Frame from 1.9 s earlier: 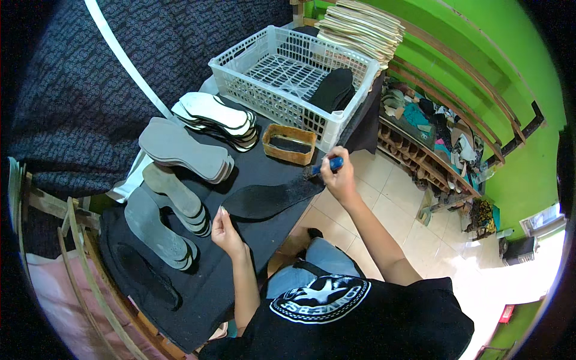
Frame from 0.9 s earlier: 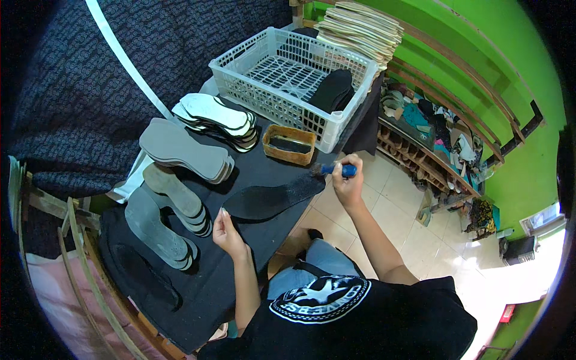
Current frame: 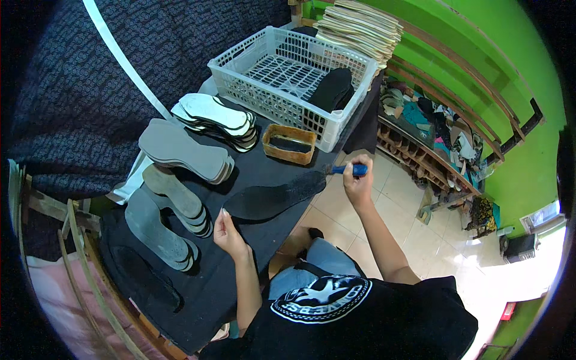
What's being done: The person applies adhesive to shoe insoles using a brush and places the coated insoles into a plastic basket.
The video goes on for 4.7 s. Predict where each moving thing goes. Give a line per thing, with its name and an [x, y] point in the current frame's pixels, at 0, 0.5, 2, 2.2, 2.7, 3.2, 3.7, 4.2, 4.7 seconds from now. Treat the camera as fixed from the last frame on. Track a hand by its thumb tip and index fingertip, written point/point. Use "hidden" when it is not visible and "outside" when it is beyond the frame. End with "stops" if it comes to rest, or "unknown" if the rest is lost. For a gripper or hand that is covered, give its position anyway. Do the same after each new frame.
blue-handled glue brush: [344, 169] [339, 179] [314, 145] stops
black insole: [274, 198] [273, 198] [277, 132] [291, 72] [345, 36] [339, 48] [329, 68] [323, 93] [328, 89]
left hand: [224, 214]/[223, 208] [224, 214]/[223, 208] [243, 87]/[246, 88] [267, 16]/[272, 21] outside [349, 11]/[346, 16] [347, 34]/[346, 39] [338, 61]/[337, 64] [292, 57]/[288, 56]
right hand: [346, 166]/[353, 163] [346, 173]/[353, 170] [349, 145]/[359, 128] [368, 132]/[376, 118] [385, 90]/[388, 84] [385, 55]/[378, 53] [372, 48]/[361, 50] [365, 54]/[359, 59] [312, 44]/[310, 48]

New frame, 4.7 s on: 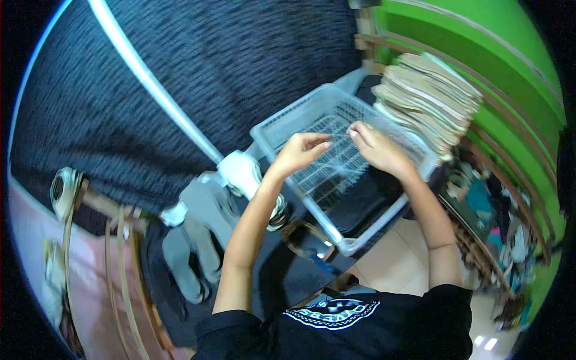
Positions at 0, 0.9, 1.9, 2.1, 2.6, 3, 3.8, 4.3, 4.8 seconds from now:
black insole: [168, 285] [168, 285] [172, 287] [174, 285] [182, 294] [191, 299] [275, 285] stops
left hand: [331, 147]/[331, 140] [161, 299]/[161, 297] [165, 306]/[170, 302] [167, 303]/[174, 299] [153, 282]/[162, 280] [149, 279]/[162, 276] [224, 303]/[223, 295] [264, 324]/[236, 311] [267, 324]/[241, 314]
right hand: [355, 135]/[355, 135] [178, 295]/[181, 290] [182, 309]/[184, 313] [183, 307]/[187, 310] [191, 318]/[200, 321] [211, 327]/[214, 323] [320, 287]/[326, 284] [335, 275]/[350, 266] [329, 253]/[336, 245]

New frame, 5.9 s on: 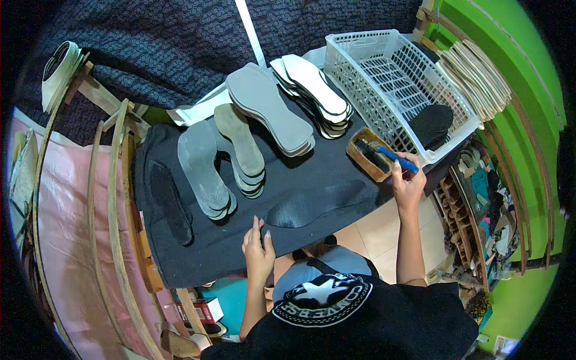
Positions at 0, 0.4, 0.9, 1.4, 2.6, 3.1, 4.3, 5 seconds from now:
blue-handled glue brush: [389, 155] [389, 156] [399, 159] [313, 203] [310, 210] [311, 207] [331, 191] [360, 191]
left hand: [268, 235]/[256, 217] [264, 221]/[256, 209] [253, 220]/[259, 205] [247, 222]/[253, 204] stops
right hand: [396, 163]/[399, 156] [397, 164]/[400, 158] [408, 166]/[406, 162] [317, 205]/[318, 197] [316, 212]/[316, 206] [313, 209]/[318, 203] [328, 187]/[336, 173] [359, 186]/[369, 176]

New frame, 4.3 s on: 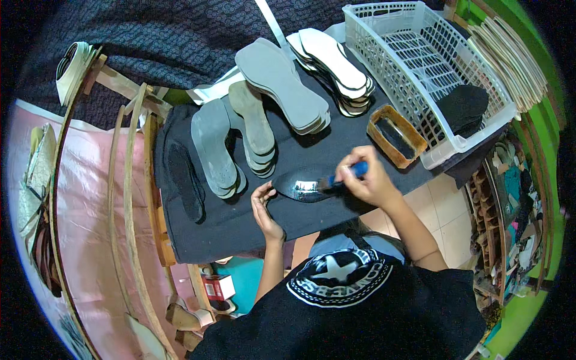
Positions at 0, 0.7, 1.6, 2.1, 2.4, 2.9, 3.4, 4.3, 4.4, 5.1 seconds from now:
blue-handled glue brush: [342, 176] [375, 180] [357, 177] [399, 179] [320, 168] [362, 163] [394, 173] [334, 160] [321, 160] [318, 166]
right hand: [341, 172]/[351, 157] [376, 173]/[388, 163] [355, 164]/[362, 153] [401, 166]/[408, 161] [320, 166]/[331, 150] [352, 153]/[357, 141] [396, 159]/[403, 155] [332, 153]/[343, 139] [320, 156]/[330, 142] [316, 161]/[327, 154]

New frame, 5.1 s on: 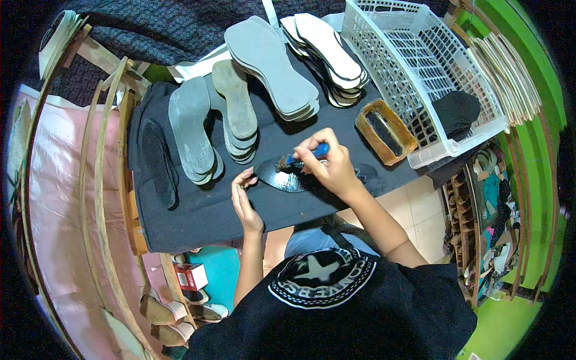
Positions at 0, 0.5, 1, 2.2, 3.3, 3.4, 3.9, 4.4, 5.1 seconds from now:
blue-handled glue brush: [301, 157] [304, 181] [291, 167] [408, 188] [405, 182] [399, 175] [408, 173] [406, 171] [375, 160]
right hand: [300, 151]/[312, 145] [295, 180]/[307, 172] [285, 163]/[296, 158] [417, 174]/[426, 180] [418, 169]/[414, 172] [404, 162]/[403, 165] [411, 157]/[409, 160] [407, 154]/[406, 159] [362, 137]/[367, 141]

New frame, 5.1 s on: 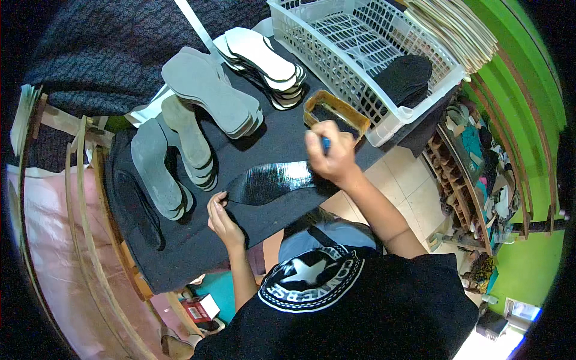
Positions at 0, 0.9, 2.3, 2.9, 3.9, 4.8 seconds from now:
blue-handled glue brush: [322, 151] [350, 147] [373, 142] [363, 133] [366, 137] [366, 137]
black insole: [284, 179] [285, 179] [280, 177] [279, 153] [433, 18] [396, 76]
left hand: [215, 205]/[226, 197] [217, 203]/[221, 194] [216, 187]/[217, 183] [216, 146]/[218, 141] outside [426, 43]/[424, 42]
right hand: [307, 133]/[314, 134] [356, 124]/[359, 129] [377, 149]/[387, 145] [370, 137]/[375, 127] [447, 152]/[443, 134] [453, 101]/[450, 90]

